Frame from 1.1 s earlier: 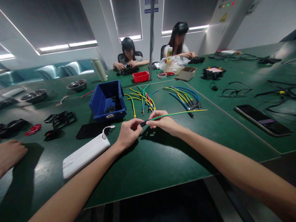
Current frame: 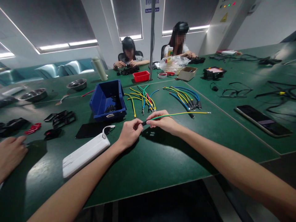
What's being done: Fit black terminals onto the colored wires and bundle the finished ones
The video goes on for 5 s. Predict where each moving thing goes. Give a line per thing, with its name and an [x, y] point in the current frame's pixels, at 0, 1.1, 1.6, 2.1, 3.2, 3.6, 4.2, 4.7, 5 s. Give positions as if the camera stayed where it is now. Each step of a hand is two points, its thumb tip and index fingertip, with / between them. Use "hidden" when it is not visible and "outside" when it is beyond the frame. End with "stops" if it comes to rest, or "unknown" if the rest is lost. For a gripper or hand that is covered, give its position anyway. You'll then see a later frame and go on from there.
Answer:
yellow-green wire with black terminal sleeve: [176, 114] [176, 113] [176, 113] [176, 112] [176, 110] [176, 109] [171, 105] stops
right hand: [147, 123]/[146, 122] [148, 122]/[148, 121] [147, 123]/[148, 121] [148, 121]/[149, 120] [148, 121]/[149, 122] [149, 120]/[151, 122] [148, 118]/[153, 122] stops

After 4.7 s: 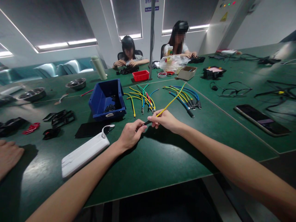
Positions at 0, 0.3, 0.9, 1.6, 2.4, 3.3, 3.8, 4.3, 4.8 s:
yellow-green wire with black terminal sleeve: [169, 105] [170, 104] [170, 104] [169, 104] [169, 106] [155, 103] [156, 99] [161, 93] [165, 90]
right hand: [147, 118]/[153, 123] [148, 119]/[153, 123] [148, 120]/[152, 124] [147, 120]/[152, 123] [147, 122]/[149, 121] [148, 119]/[149, 113] [150, 116]/[152, 111] [154, 111]/[156, 108] [158, 108]/[159, 105]

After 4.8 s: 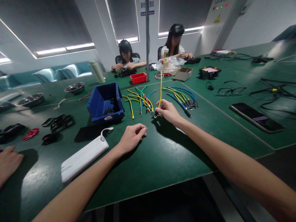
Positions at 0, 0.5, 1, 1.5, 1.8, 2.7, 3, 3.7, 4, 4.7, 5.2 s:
left hand: [147, 129]/[148, 132] [141, 127]/[141, 128] [140, 127]/[140, 123] [142, 129]/[139, 120] unknown
right hand: [155, 109]/[156, 106] [158, 107]/[157, 102] [162, 104]/[161, 96] [163, 106]/[161, 99] [165, 106]/[163, 99] [169, 106]/[167, 102] [170, 106]/[168, 102] [172, 105]/[170, 101] [173, 105]/[172, 101] stops

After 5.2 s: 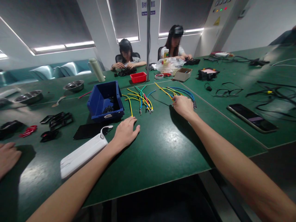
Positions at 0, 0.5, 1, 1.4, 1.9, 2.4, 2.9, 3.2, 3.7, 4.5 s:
right hand: [174, 104]/[173, 101] [175, 103]/[174, 100] [177, 103]/[176, 101] [177, 104]/[176, 101] [177, 104]/[177, 102] [177, 104]/[177, 102] [177, 104]/[177, 103] [178, 104]/[178, 103] stops

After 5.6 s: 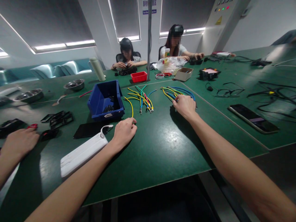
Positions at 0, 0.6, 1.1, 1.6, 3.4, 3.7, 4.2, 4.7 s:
yellow-green wire with bare metal ends: [132, 106] [131, 106] [131, 107] [130, 106] [122, 102] [120, 102] [124, 101] [129, 101]
left hand: [133, 125]/[136, 124] [131, 123]/[129, 121] [131, 122]/[128, 121] [126, 119]/[126, 118] [122, 112]/[121, 112] [122, 112]/[121, 112] [124, 113]/[123, 112] [129, 115]/[128, 113]
right hand: [174, 101]/[177, 100] [171, 100]/[173, 101] [170, 101]/[172, 101] [169, 101]/[171, 102] [167, 104]/[168, 104] stops

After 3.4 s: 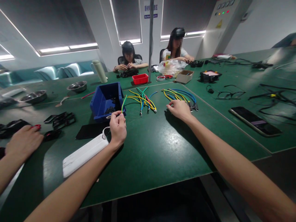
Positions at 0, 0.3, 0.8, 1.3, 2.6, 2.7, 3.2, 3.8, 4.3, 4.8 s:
yellow-green wire with bare metal ends: [123, 104] [122, 104] [126, 103] [131, 102] [125, 97] [124, 91] [132, 95] [137, 97] [144, 101] [155, 106]
left hand: [124, 114]/[123, 114] [124, 114]/[123, 114] [126, 115]/[125, 114] [131, 117]/[130, 115] [128, 116]/[127, 110] [129, 117]/[127, 111] [131, 118]/[130, 112] [133, 119]/[133, 113] [138, 122]/[138, 116] [143, 128]/[146, 122]
right hand: [168, 106]/[169, 106] [168, 106]/[169, 106] [167, 106]/[168, 107] [166, 107]/[168, 108] [163, 109]/[165, 110] [163, 109]/[165, 109] [159, 110]/[160, 106] [151, 119]/[150, 115] [149, 115]/[146, 114] [151, 111]/[152, 114]

